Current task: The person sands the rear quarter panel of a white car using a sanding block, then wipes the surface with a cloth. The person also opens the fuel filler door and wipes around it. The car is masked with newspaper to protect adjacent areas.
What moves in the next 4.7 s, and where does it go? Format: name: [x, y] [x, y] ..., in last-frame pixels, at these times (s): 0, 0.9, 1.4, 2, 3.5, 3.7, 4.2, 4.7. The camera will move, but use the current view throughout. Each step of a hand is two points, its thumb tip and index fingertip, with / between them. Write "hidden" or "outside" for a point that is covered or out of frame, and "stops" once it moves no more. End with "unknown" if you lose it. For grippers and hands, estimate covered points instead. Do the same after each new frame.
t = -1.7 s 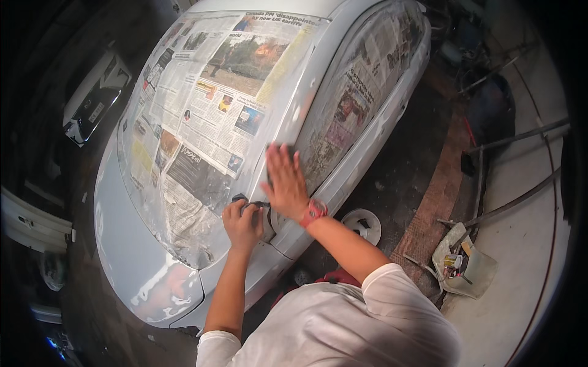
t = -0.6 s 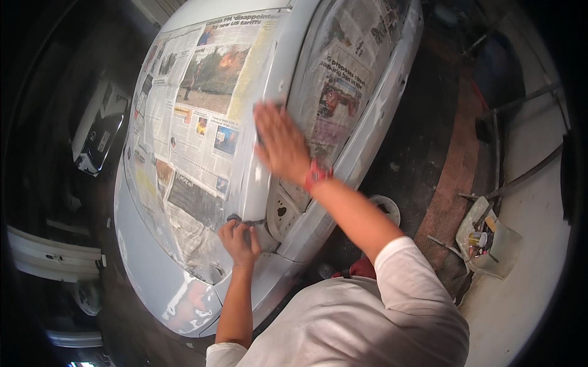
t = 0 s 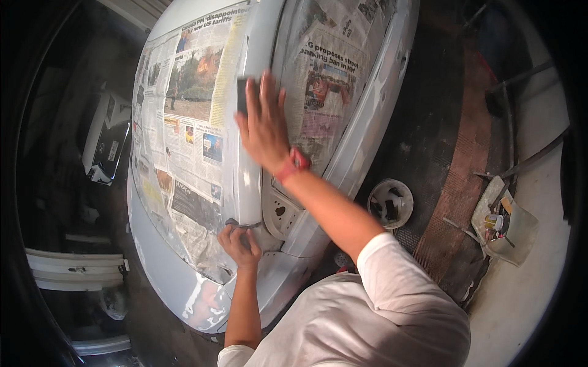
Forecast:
sanding block with sandpaper: [248, 95] [255, 43] [247, 114] [314, 180] [279, 66] [269, 115] [247, 110] [274, 72]
dark blue-grey cloth: [240, 230] [239, 231] [238, 229] [236, 205] [234, 195] [232, 193] [229, 191] [234, 194]
left hand: [248, 231]/[242, 230] [247, 231]/[240, 230] [247, 230]/[241, 227] [242, 200]/[238, 195] [240, 190]/[230, 186] [238, 189]/[228, 185] [235, 183]/[227, 180] [243, 191]/[233, 187]
right hand: [236, 117]/[254, 81] [242, 65]/[263, 35] [243, 137]/[255, 102] [318, 177]/[310, 167] [270, 71]/[278, 85] [266, 104]/[271, 110] [249, 118]/[251, 119] [263, 86]/[270, 101]

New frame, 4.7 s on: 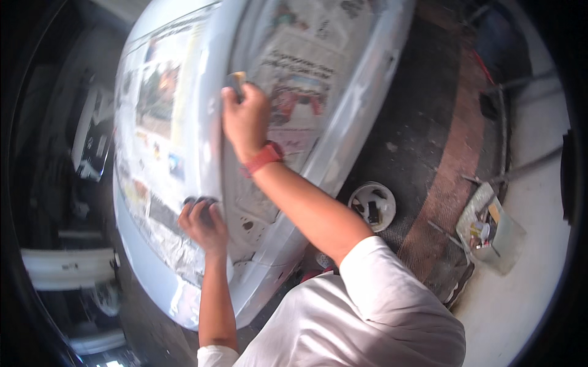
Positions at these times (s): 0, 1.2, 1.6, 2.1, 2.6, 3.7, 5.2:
sanding block with sandpaper: [237, 83] [238, 167] [239, 98] [238, 110] [305, 205] [345, 189] [235, 148]
dark blue-grey cloth: [202, 210] [207, 208] [207, 208] [206, 208] [209, 202] [208, 184] [218, 213]
left hand: [211, 207]/[201, 204] [215, 204]/[204, 199] [215, 203]/[205, 199] [214, 203]/[204, 199] [223, 196]/[204, 190] [218, 179]/[208, 175] [234, 214]/[219, 209]
right hand: [224, 101]/[233, 115] [232, 175]/[239, 181] [228, 108]/[239, 120] [228, 114]/[241, 124] [303, 207]/[304, 192] [340, 189]/[340, 179] [218, 144]/[232, 141]

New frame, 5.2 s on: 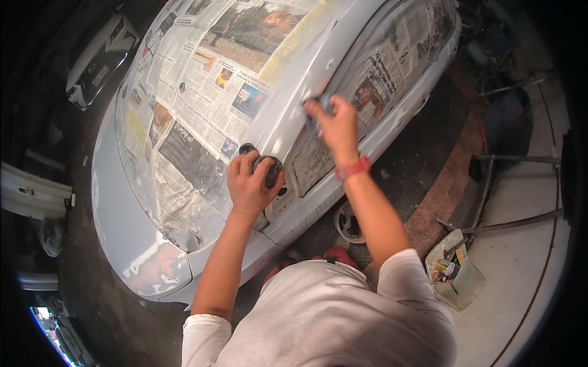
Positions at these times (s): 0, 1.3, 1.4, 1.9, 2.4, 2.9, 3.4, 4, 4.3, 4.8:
sanding block with sandpaper: [318, 110] hidden hidden [411, 244] [390, 244] [374, 253] hidden hidden hidden hidden
dark blue-grey cloth: [263, 166] [313, 41] [309, 53] [276, 115] [259, 151] [227, 145] [221, 147] [213, 151] [209, 153] [260, 154]
white plastic bucket: [353, 222] [353, 222] [353, 222] [353, 222] [353, 222] [353, 222] [354, 219] [390, 227] [415, 227] [426, 221]
left hand: [277, 174]/[269, 162] [337, 60]/[311, 38] [331, 70]/[304, 48] [299, 126]/[274, 109] [279, 152]/[263, 143] [244, 145]/[220, 138] [174, 136]/[153, 129] [178, 142]/[161, 131] [220, 154]/[208, 142] [270, 151]/[259, 147]
right hand: [307, 99]/[315, 104] [390, 291]/[395, 291] [392, 286]/[396, 286] [413, 237]/[418, 238] [401, 238]/[400, 243] [372, 251]/[378, 250] [366, 223]/[369, 221] [394, 245]/[397, 247] [410, 245]/[404, 243] [411, 238]/[410, 239]

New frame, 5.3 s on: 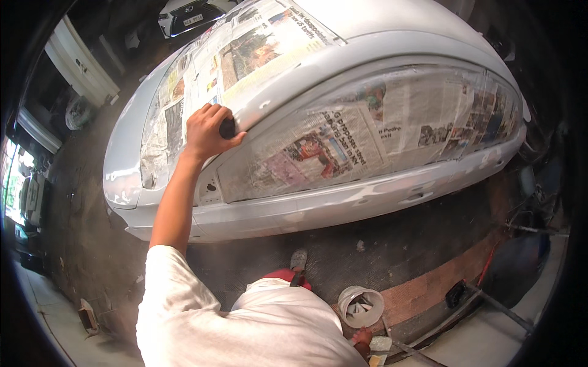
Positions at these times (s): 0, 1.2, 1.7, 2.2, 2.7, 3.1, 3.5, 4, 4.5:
dark blue-grey cloth: [226, 127] [237, 140] [394, 299] [392, 309] [400, 311] [405, 310] [422, 325] [413, 346] [420, 340]
left hand: [240, 132]/[228, 120] [258, 148]/[237, 137] [396, 313]/[405, 291] [371, 325]/[391, 292] [396, 320]/[406, 302] [397, 321]/[413, 295] [419, 324]/[433, 314] [423, 337]/[436, 339] [418, 320]/[422, 317]
right hand: [362, 326]/[359, 329] [376, 324]/[375, 327] [398, 295]/[395, 287] [396, 308]/[398, 304] [408, 309]/[408, 304] [410, 310]/[412, 304] [441, 326]/[453, 316] [416, 343]/[418, 324] [409, 319]/[411, 316]

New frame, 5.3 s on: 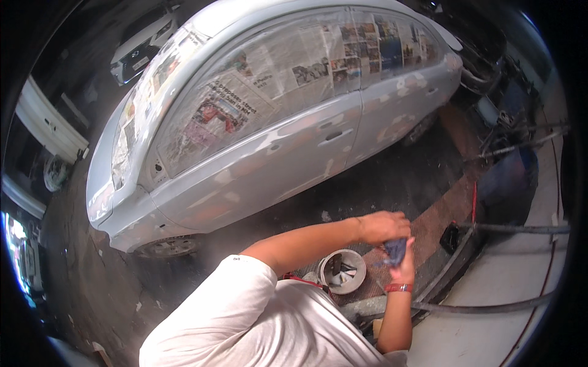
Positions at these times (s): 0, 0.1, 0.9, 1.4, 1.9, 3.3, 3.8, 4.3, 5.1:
dark blue-grey cloth: [394, 250] [396, 260] hidden hidden [385, 229] [315, 205] [321, 213] [312, 230] [266, 195]
left hand: [388, 245]/[401, 235] [395, 252]/[405, 244] [386, 242]/[385, 240] [391, 239]/[390, 236] [379, 244]/[381, 221] [307, 189]/[308, 193] [291, 190]/[282, 178] [283, 227]/[283, 212] [249, 196]/[270, 201]
right hand: [413, 243]/[401, 226] [414, 251]/[396, 227] [374, 243]/[376, 244] [386, 237]/[392, 230] [383, 237]/[392, 222] [320, 226]/[324, 225] [378, 207]/[364, 194] [343, 240]/[344, 226] [267, 196]/[268, 187]

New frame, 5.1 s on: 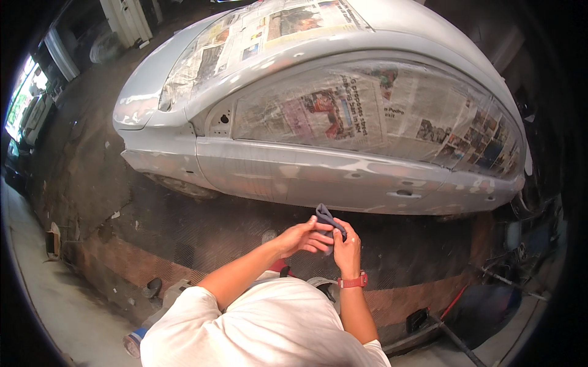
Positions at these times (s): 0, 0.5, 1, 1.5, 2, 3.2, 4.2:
dark blue-grey cloth: [329, 225] [259, 93] [301, 55] [347, 53] [192, 114] [297, 67] [254, 94]
left hand: [313, 216]/[327, 229] [259, 89]/[258, 70] [330, 65]/[325, 41] [369, 62]/[364, 36] [209, 116]/[196, 101] [310, 78]/[322, 72] [247, 102]/[259, 94]
right hand: [332, 229]/[336, 219] [319, 195]/[329, 176] [338, 282]/[344, 282] [363, 235]/[368, 230] [354, 262]/[359, 260] [335, 289]/[340, 290] [338, 276]/[340, 276]

